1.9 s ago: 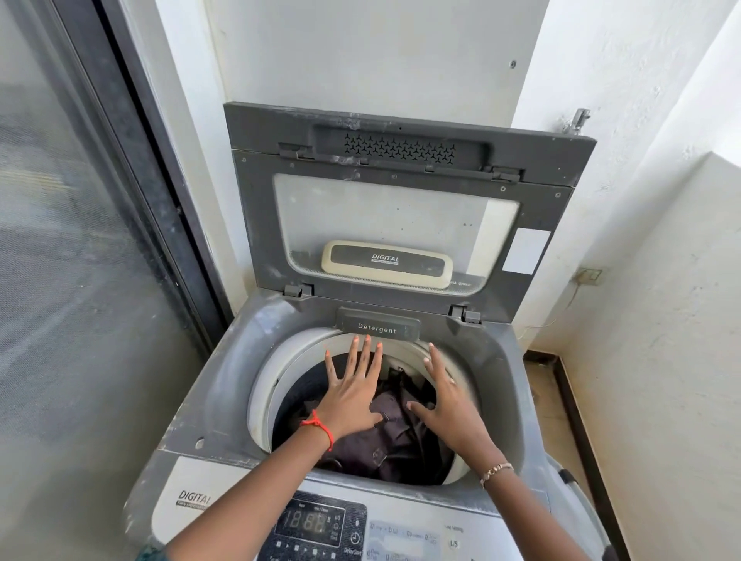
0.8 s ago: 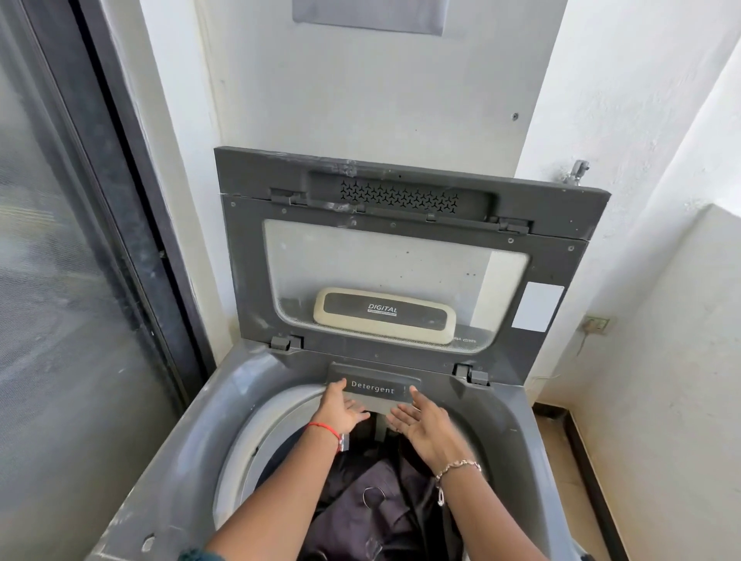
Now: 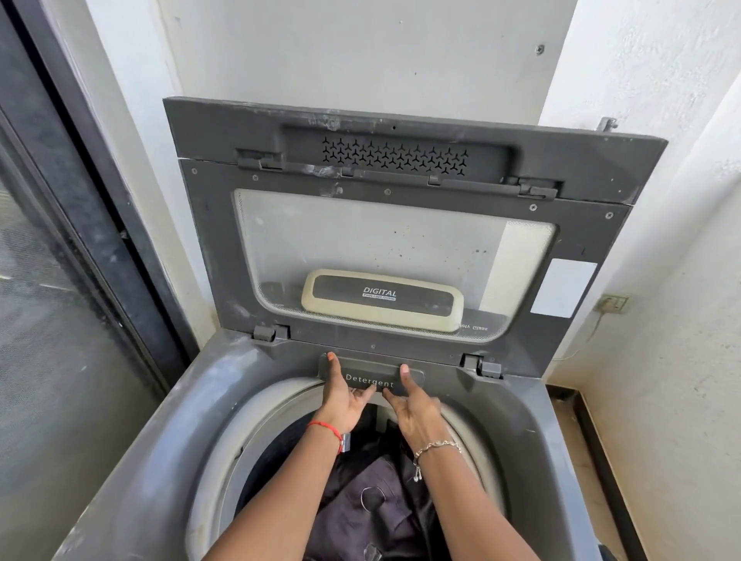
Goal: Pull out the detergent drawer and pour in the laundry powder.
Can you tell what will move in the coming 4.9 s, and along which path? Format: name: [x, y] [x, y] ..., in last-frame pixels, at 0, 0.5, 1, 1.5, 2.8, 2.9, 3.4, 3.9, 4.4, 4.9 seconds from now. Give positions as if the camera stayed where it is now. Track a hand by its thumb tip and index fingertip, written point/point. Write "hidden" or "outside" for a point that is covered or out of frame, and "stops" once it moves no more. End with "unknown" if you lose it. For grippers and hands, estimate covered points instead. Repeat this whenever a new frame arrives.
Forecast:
grey detergent drawer: [372, 376] [368, 385] [368, 390] [367, 396] [359, 387] stops
left hand: [333, 350]/[350, 363] [332, 361]/[348, 376] [331, 372]/[347, 382] [328, 387]/[346, 396] [715, 390]/[737, 447] outside unknown
right hand: [400, 367]/[414, 389] [392, 385]/[396, 389] [393, 393]/[398, 394] [393, 406]/[397, 405] outside outside unknown

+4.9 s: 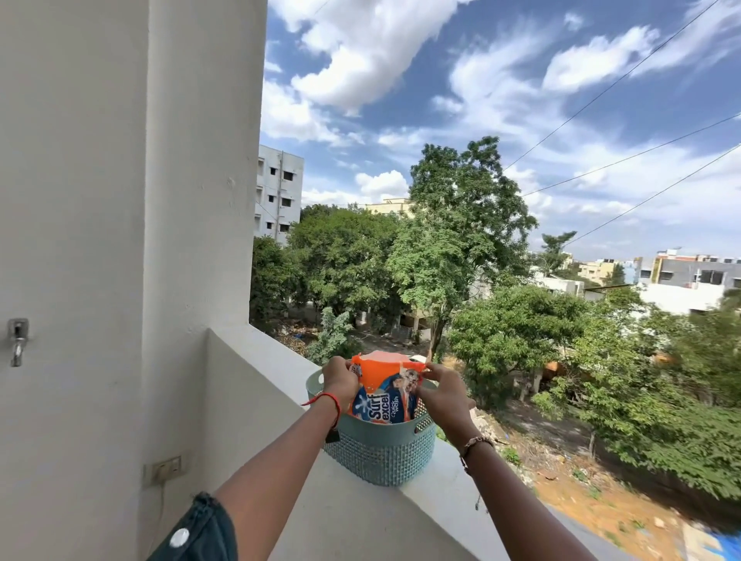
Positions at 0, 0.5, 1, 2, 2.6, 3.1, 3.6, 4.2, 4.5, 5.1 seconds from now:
orange laundry powder packet: [386, 390] [326, 309] outside hidden hidden hidden hidden hidden hidden outside
left hand: [346, 375]/[356, 381] [283, 294]/[288, 297] outside unknown
right hand: [418, 386]/[415, 370] [348, 339]/[395, 303] outside unknown

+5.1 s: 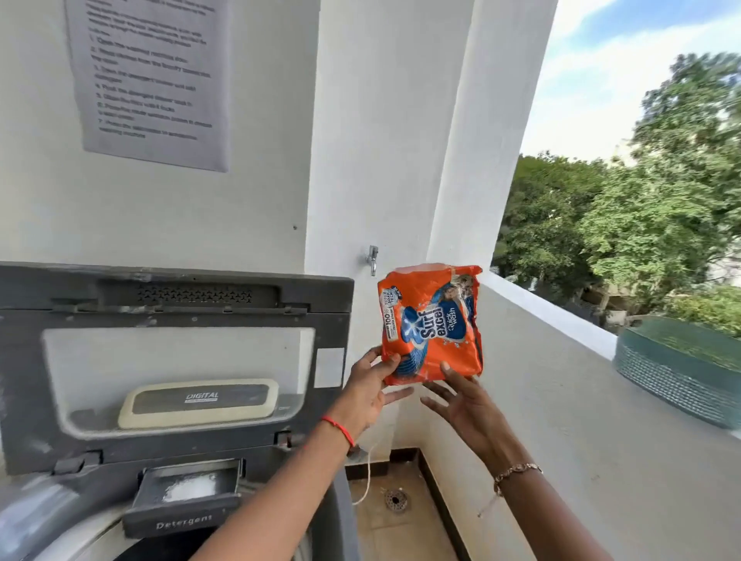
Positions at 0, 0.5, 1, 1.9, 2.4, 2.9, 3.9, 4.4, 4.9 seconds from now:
grey detergent drawer: [185, 501] [185, 501] [185, 501] [185, 501] [185, 501] [196, 497] [191, 488] [189, 480] [184, 482]
orange laundry powder packet: [431, 324] [703, 294] outside [699, 331] hidden hidden hidden hidden hidden
left hand: [400, 360]/[399, 348] [635, 318]/[628, 307] [681, 332]/[669, 329] [417, 380]/[422, 377] [161, 504]/[158, 542] [155, 498]/[164, 501] [159, 478]/[168, 493] [164, 507]/[162, 492] unknown
right hand: [441, 370]/[434, 357] [724, 345]/[724, 333] outside [502, 324]/[491, 304] [257, 460]/[249, 469] [232, 491]/[238, 499] [235, 480]/[237, 474] [240, 445]/[239, 435] unknown

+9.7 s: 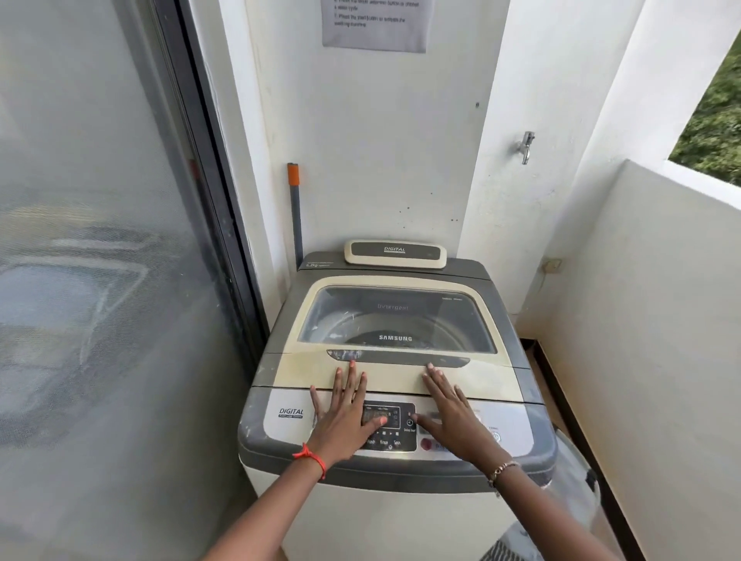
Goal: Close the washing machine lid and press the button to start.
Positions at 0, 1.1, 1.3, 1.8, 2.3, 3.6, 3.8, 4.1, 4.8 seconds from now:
left hand: [390, 414]/[362, 368] [403, 432]/[367, 372] [401, 437]/[367, 372] [380, 419]/[366, 371] [366, 410]/[363, 371] [351, 434]/[357, 376] stops
right hand: [413, 411]/[426, 366] [451, 435]/[472, 391] [481, 436]/[472, 397] [504, 441]/[477, 400] [503, 444]/[477, 398] [454, 418]/[467, 399] [445, 421]/[469, 397] [408, 430]/[463, 395] [367, 429]/[416, 389]

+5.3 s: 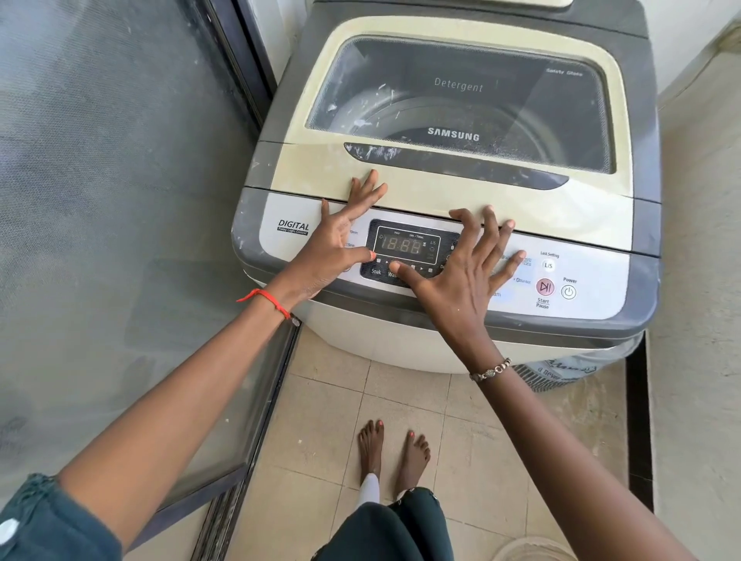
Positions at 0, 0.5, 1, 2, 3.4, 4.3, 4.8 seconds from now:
left hand: [371, 263]/[389, 193] [370, 263]/[388, 194] [372, 262]/[389, 189] [374, 263]/[393, 191] [399, 269]/[384, 192] [402, 269]/[399, 185] [398, 276]/[399, 181]
right hand: [393, 261]/[452, 212] [400, 266]/[457, 214] [390, 265]/[446, 208] [495, 284]/[539, 223] [508, 274]/[550, 245] stops

